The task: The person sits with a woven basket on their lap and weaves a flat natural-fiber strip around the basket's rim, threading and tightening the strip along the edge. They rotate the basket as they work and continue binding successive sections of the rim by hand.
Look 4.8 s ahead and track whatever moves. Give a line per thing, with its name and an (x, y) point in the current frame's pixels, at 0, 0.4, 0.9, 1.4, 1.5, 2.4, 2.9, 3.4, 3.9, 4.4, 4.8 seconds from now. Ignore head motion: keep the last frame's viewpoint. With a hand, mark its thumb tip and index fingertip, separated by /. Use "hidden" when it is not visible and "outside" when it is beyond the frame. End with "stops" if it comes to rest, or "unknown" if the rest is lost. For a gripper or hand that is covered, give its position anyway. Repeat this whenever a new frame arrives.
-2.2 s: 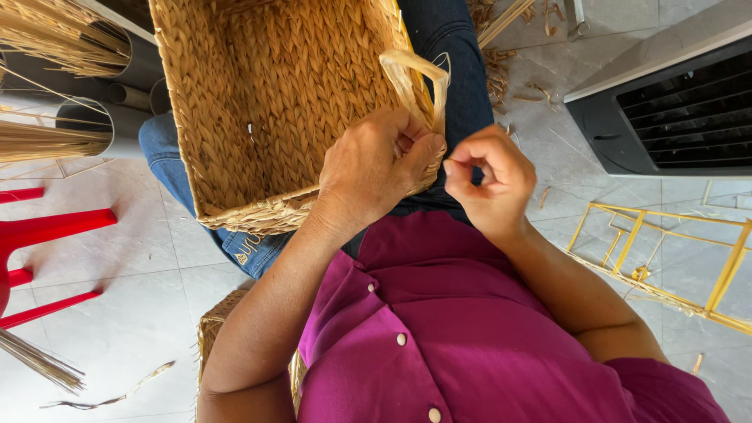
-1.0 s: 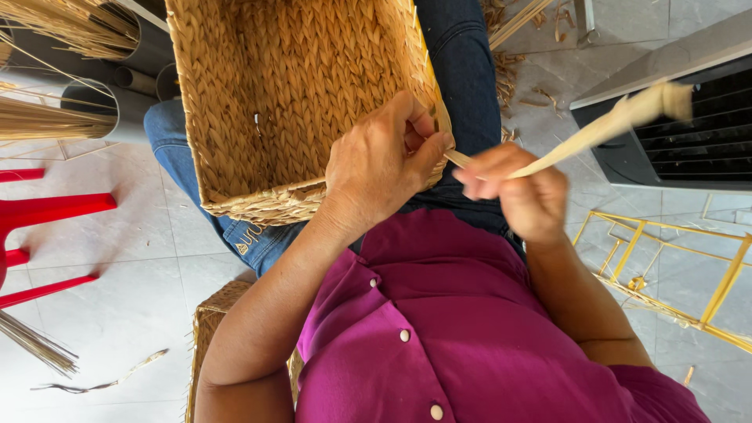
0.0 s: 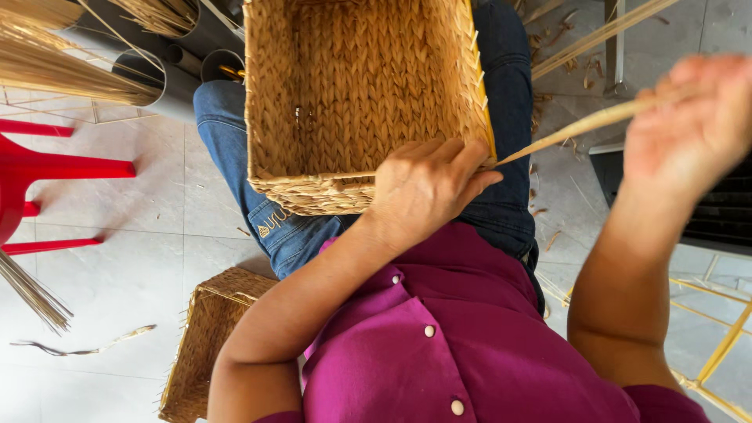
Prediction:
large rectangular woven basket: (367, 82) (353, 68) (334, 78) (374, 41) (361, 35) (367, 46) (377, 43) (370, 32) (346, 21) (345, 27) (351, 33)
flat pale fiber strip: (623, 113) (461, 38) (430, 67) (397, 104) (411, 101) (455, 44) (374, 15) (338, 21) (281, 105) (288, 37) (273, 62)
left hand: (499, 179)/(472, 166) (481, 189)/(447, 188) (287, 188)/(279, 182) (214, 92)/(242, 115) (253, 127)/(255, 132) (281, 143)/(270, 141) (277, 142)/(267, 139) (273, 143)/(267, 140) (271, 134)/(270, 132) (281, 154)/(256, 136) (285, 151)/(265, 141)
right hand: outside/(701, 85) outside outside (469, 50)/(465, 54) (481, 53)/(481, 56) outside (395, 7)/outside (371, 7)/outside (313, 130)/(275, 98) unknown

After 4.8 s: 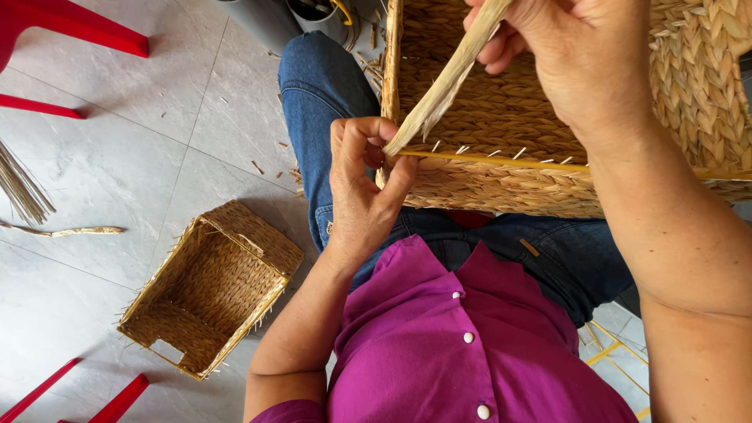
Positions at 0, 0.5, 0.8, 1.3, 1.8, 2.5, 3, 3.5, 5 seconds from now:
large rectangular woven basket: (564, 73) (565, 77) (568, 75) (567, 77) (567, 70) (570, 69) (582, 69) (561, 75) (570, 77)
flat pale fiber strip: (461, 65) (429, 66) (423, 78) (409, 106) (420, 246) (443, 289) (448, 39) (459, 55) (422, 246)
left hand: (407, 155)/(393, 138) (412, 163)/(385, 138) (384, 161)/(382, 147) (392, 157)/(387, 148) (391, 153)/(386, 144) (391, 161)/(398, 142) (408, 152)/(400, 143) (415, 164)/(407, 143) (414, 148)/(399, 142)
right hand: outside/(483, 5) (452, 24)/(438, 44) (435, 60)/(434, 70) (412, 180)/(418, 174) (426, 235)/(402, 221) (441, 318)/(427, 293) unknown

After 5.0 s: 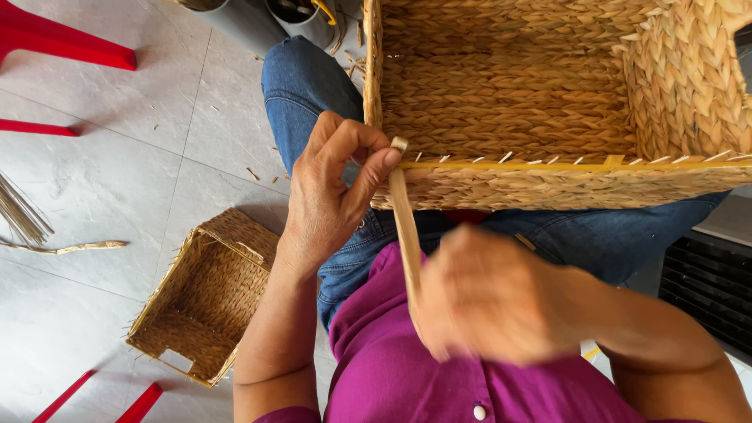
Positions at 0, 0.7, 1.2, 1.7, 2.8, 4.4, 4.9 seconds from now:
flat pale fiber strip: (409, 253) (569, 259) (445, 53) (452, 47) (441, 81) (459, 274) (556, 288)
left hand: (396, 152)/(382, 147) (398, 168)/(411, 151) (411, 164)/(417, 149) (406, 156)/(415, 155) (412, 175)/(408, 154) (404, 148)/(399, 148) (400, 169)/(410, 157)
right hand: (439, 338)/(434, 331) (497, 240)/(479, 231) (467, 64)/(456, 74) outside/(481, 10) (445, 52)/(433, 72) (484, 271)/(462, 252) (489, 241)/(479, 232)

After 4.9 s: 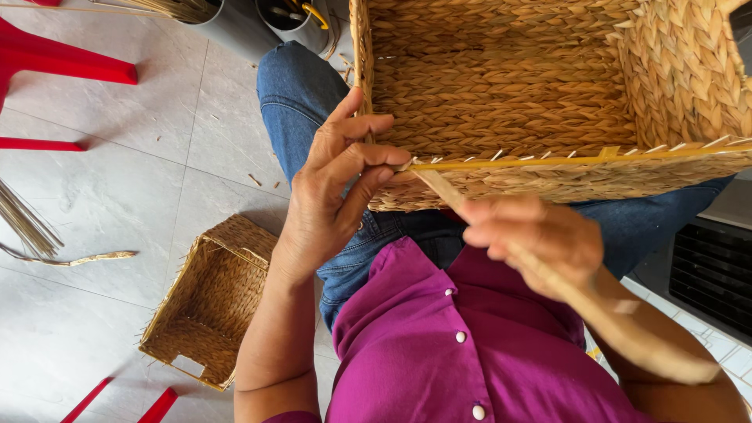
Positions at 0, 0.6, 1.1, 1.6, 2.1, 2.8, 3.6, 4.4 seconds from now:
flat pale fiber strip: (552, 280) (450, 62) (437, 74) (417, 97) (421, 104) (420, 106) (529, 226) (415, 48)
left hand: (390, 167)/(399, 154) (408, 172)/(408, 156) (409, 177)/(408, 163) (410, 173)/(398, 154) (415, 169)/(402, 152) (407, 153)/(403, 155) (405, 165)/(413, 152) (419, 153)/(423, 147)
right hand: (483, 235)/(473, 226) (487, 22)/(475, 28) (446, 21)/(435, 31) (419, 72)/(406, 82) (422, 88)/(407, 87) (413, 192)/(420, 185) (479, 234)/(473, 230) outside/(429, 7)

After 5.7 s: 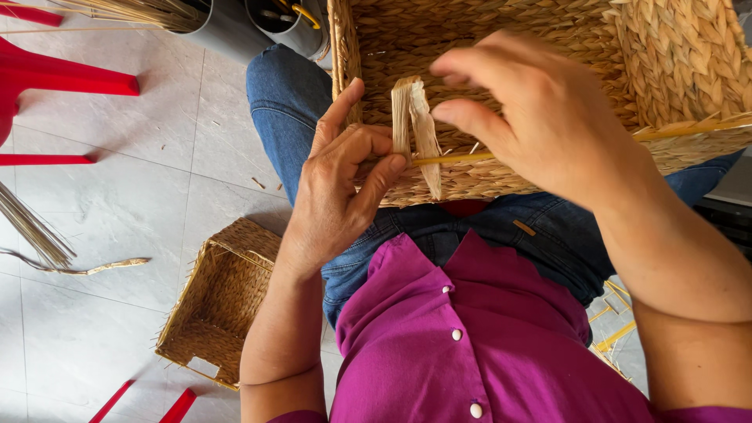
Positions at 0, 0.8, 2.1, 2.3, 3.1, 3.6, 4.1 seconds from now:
flat pale fiber strip: (415, 118) (450, 228) (412, 63) (421, 75) (423, 132) (425, 125) (438, 178)
left hand: (401, 163)/(394, 157) (405, 145)/(396, 149) (420, 169)/(412, 150) (420, 166)/(410, 153) (417, 173)/(402, 150) (415, 152)/(403, 147) (419, 148)/(400, 153)
right hand: (435, 126)/(442, 93) (473, 276)/(475, 266) (417, 21)/(411, 26) (435, 12)/(415, 11) (424, 112)/(410, 105) (432, 187)/(441, 179) (455, 225)/(457, 218)

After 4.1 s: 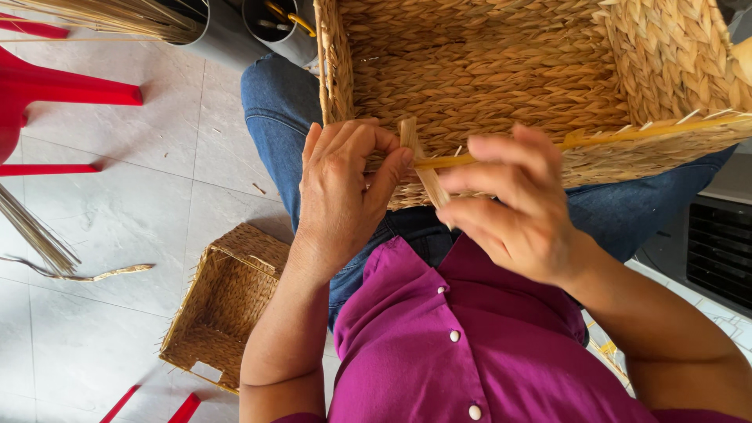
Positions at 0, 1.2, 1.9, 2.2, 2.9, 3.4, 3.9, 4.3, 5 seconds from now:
flat pale fiber strip: (428, 179) (431, 67) (437, 114) (431, 124) (432, 128) (429, 120) (432, 145) (446, 199) hidden
left hand: (408, 150)/(390, 155) (414, 158)/(413, 150) (428, 163)/(417, 146) (427, 165)/(415, 150) (425, 168)/(411, 153) (409, 144)/(406, 149) (415, 143)/(405, 150) (419, 140)/(408, 149) (408, 166)/(425, 153)
right hand: (447, 225)/(448, 218) (431, 57)/(431, 58) (443, 82)/(423, 82) (432, 96)/(413, 92) (440, 110)/(422, 104) (468, 161)/(473, 141) (438, 205)/(451, 201) (456, 206)/(442, 197) (446, 184)/(447, 171)

